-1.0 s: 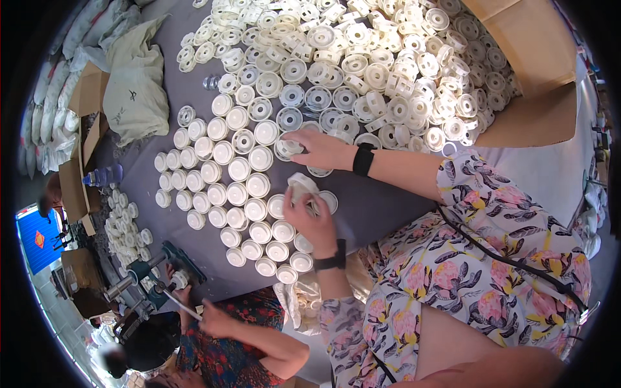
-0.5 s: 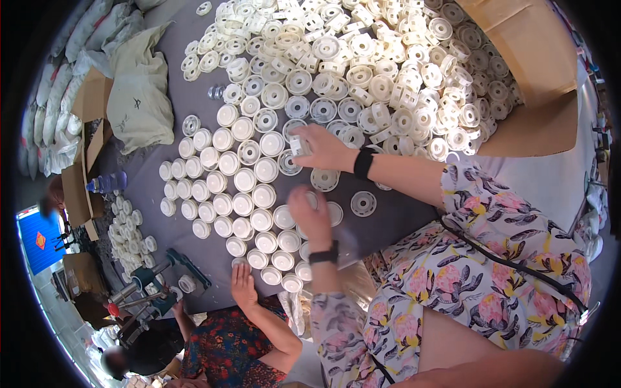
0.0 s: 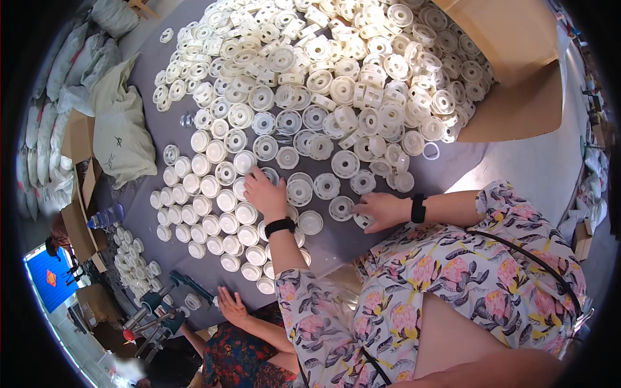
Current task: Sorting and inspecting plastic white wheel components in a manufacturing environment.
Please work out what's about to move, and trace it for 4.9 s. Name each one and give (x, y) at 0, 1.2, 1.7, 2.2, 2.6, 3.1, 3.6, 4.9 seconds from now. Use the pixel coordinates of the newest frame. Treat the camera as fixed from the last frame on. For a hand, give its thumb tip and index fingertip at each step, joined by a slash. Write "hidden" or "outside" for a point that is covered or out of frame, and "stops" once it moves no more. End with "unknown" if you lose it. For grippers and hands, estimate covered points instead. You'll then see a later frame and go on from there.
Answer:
white plastic wheel: (364, 219) (348, 232) (359, 220) (343, 230) (311, 226) (282, 235) (257, 236) (257, 236)
round white wheel cover: (310, 222) (310, 222) (310, 222) (310, 222) (310, 222) (281, 218) (278, 254) (286, 243)
left hand: (280, 179)/(255, 170) (290, 160)/(279, 151) (365, 224)/(348, 211) (357, 233)/(334, 226) (325, 228)/(307, 220) (306, 248)/(272, 270) (292, 304)/(281, 308) (309, 300)/(298, 308)
right hand: (368, 228)/(353, 210) (381, 205)/(374, 189) (368, 216)/(360, 214) (366, 219)/(358, 213) (366, 219)/(361, 215) (318, 246)/(289, 240) (288, 250)/(263, 243) (289, 126)/(275, 107)

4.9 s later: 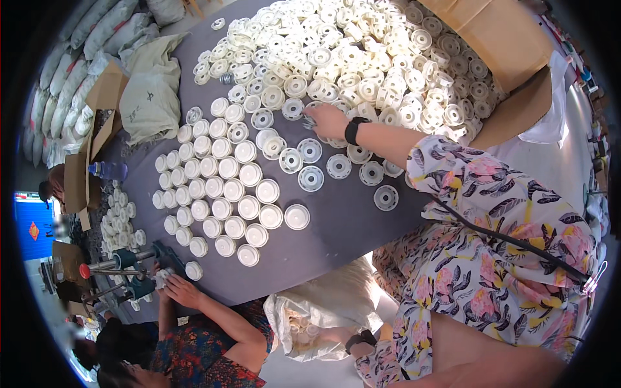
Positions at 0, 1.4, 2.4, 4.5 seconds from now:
white perforated plastic wheel: (310, 178) (307, 187) (328, 219) (299, 205)
left hand: (308, 305)/(294, 311) (313, 187)/(296, 178) (335, 225)/(318, 216) (308, 224)/(302, 218)
right hand: (314, 127)/(305, 111) (350, 166)/(347, 163) (344, 217)/(335, 213) (525, 160)/(524, 153)

